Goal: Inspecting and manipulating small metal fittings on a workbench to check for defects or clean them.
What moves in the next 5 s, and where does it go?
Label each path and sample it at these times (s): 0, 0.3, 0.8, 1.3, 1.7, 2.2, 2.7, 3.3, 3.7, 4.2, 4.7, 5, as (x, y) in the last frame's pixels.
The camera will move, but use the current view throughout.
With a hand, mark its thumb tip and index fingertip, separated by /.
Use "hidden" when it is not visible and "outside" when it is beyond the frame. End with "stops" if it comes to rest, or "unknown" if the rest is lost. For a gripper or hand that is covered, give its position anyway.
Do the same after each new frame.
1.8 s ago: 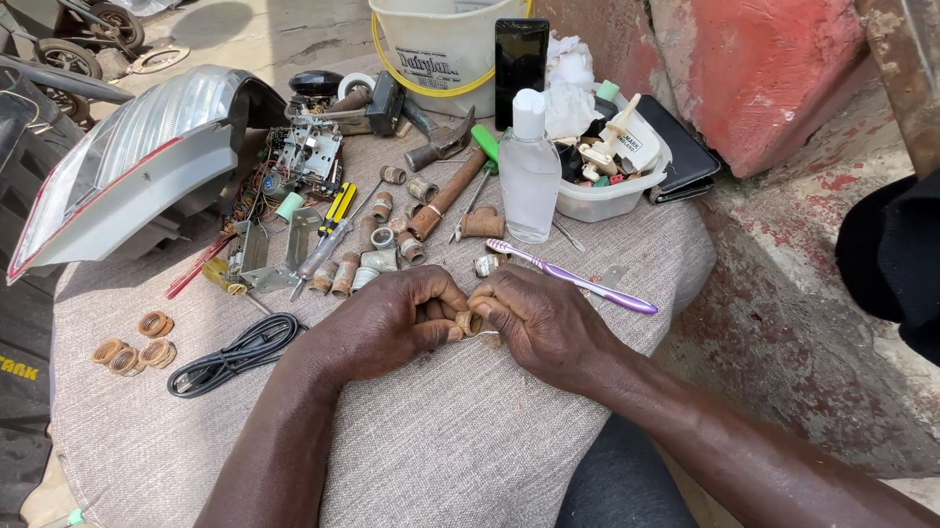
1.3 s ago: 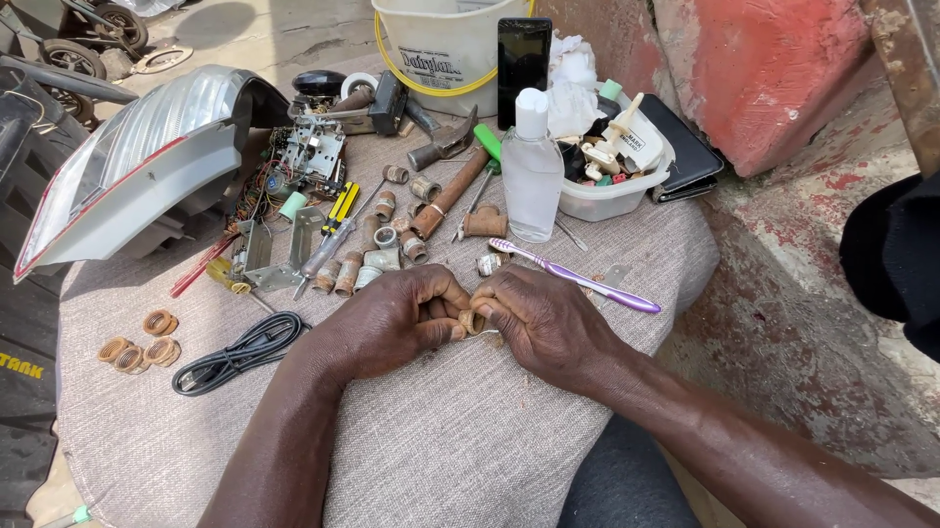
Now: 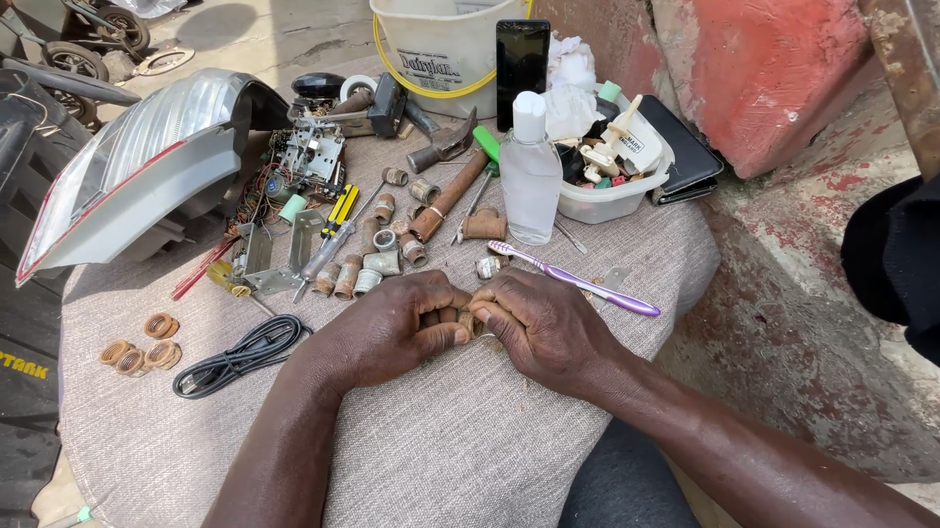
right hand: (475, 298)/(475, 312) (484, 290)/(481, 300) (477, 302)/(483, 311) (483, 293)/(485, 306) (486, 278)/(484, 293) (488, 281)/(485, 296) (484, 288)/(482, 303) (486, 284)/(485, 305) (480, 289)/(483, 309) (478, 297)/(481, 313) (477, 300)/(477, 311) (479, 300)/(473, 309)

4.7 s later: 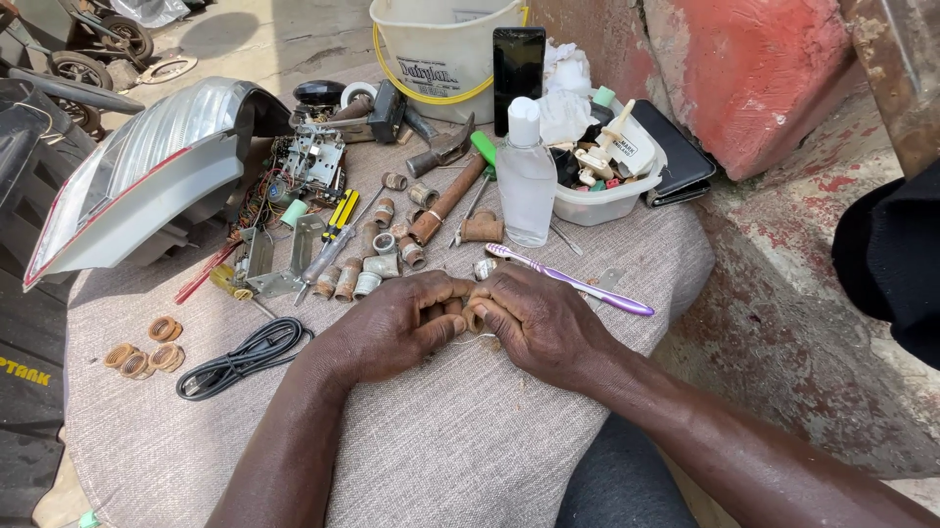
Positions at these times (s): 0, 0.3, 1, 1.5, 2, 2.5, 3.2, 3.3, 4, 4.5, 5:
left hand: (471, 316)/(480, 309) (470, 321)/(479, 315) (464, 333)/(464, 323) (460, 339)/(462, 324) stops
right hand: (478, 300)/(478, 311) (479, 300)/(474, 309) (483, 291)/(479, 308) (478, 302)/(477, 319) (475, 298)/(481, 316) (481, 295)/(477, 311) (487, 291)/(487, 313) (493, 280)/(490, 302) (484, 292)/(486, 314) (489, 284)/(486, 307) (479, 299)/(483, 313)

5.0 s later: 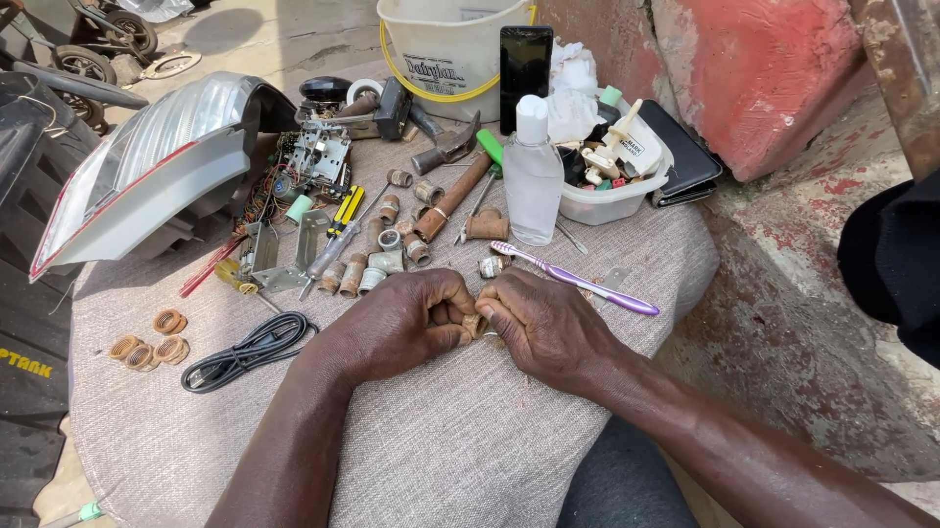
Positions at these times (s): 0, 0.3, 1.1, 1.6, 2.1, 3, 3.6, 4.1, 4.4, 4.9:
right hand: (481, 296)/(485, 310) (490, 286)/(487, 310) (490, 282)/(484, 305) (494, 279)/(484, 301) (480, 295)/(483, 311) (481, 299)/(486, 315) (483, 292)/(490, 305) (486, 289)/(489, 308) (491, 281)/(492, 303) (494, 282)/(495, 302)

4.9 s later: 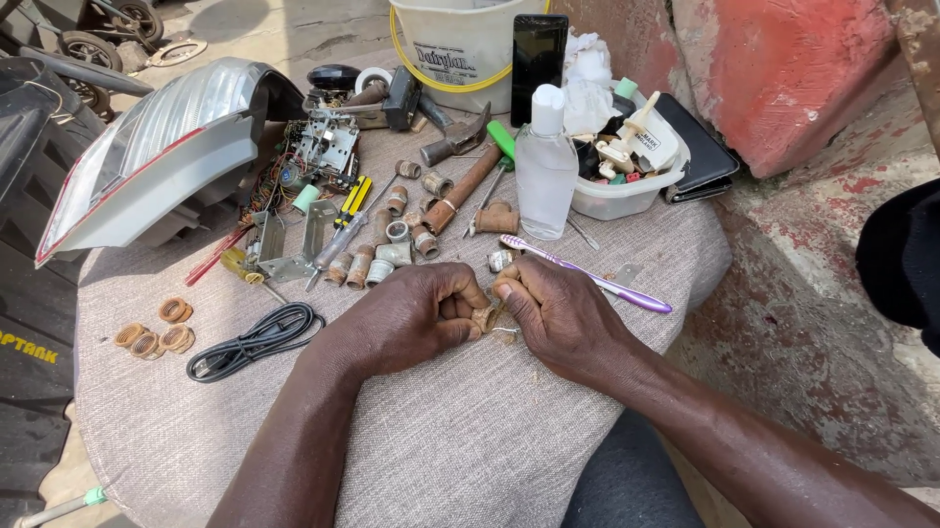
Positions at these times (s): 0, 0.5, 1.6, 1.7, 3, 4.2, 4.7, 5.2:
small rusty threaded pipe fitting: (482, 320) (483, 320) (481, 318) (482, 317) (481, 320) (479, 320) (484, 314) (482, 283)
thin metal scraping tool: (496, 309) (497, 311) (496, 304) (495, 306) hidden hidden (494, 308) (529, 257)
left hand: (477, 334)/(476, 318) (476, 335)/(474, 322) (477, 333)/(478, 317) (477, 335)/(476, 320) (474, 332)/(474, 320) (471, 333)/(471, 322) (482, 329)/(492, 303) (482, 298)/(489, 274)
right hand: (505, 276)/(505, 297) (501, 277)/(501, 302) (511, 274)/(502, 298) (503, 280)/(502, 298) (491, 299)/(497, 311) (492, 304)/(495, 313) (499, 283)/(500, 297) (562, 234)/(540, 246)

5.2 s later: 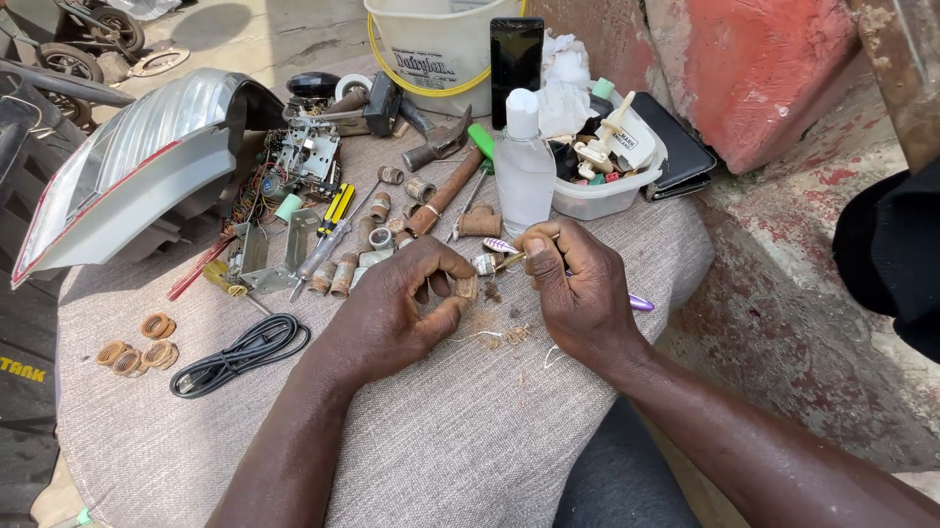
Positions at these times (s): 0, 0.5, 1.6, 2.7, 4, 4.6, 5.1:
small rusty threaded pipe fitting: (464, 287) (460, 308) (461, 307) (457, 309) (454, 311) stops
thin metal scraping tool: (510, 260) (508, 262) (487, 296) (471, 305) (466, 315) stops
left hand: (465, 302)/(471, 278) (458, 317)/(463, 301) (453, 321)/(476, 295) (453, 324)/(463, 302) (455, 325)/(461, 302) (456, 324)/(462, 302) (455, 326)/(456, 307)
right hand: (540, 236)/(520, 248) (532, 237)/(515, 250) (501, 266)/(485, 281) (482, 297)/(471, 299) (474, 300)/(468, 312) stops

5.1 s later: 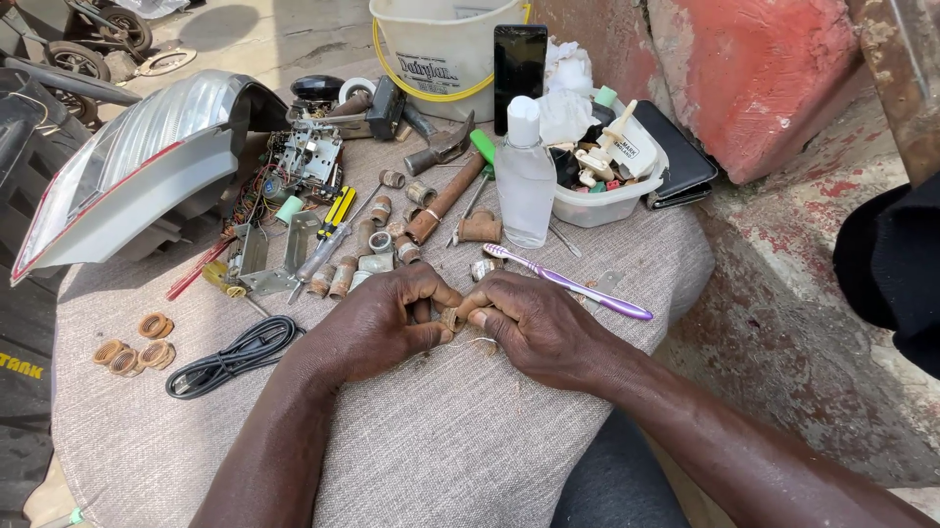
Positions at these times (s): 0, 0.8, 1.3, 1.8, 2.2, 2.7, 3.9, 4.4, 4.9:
left hand: (453, 330)/(454, 311) (452, 311)/(466, 300) (445, 320)/(467, 299) (443, 326)/(457, 307) (445, 327)/(458, 310) stops

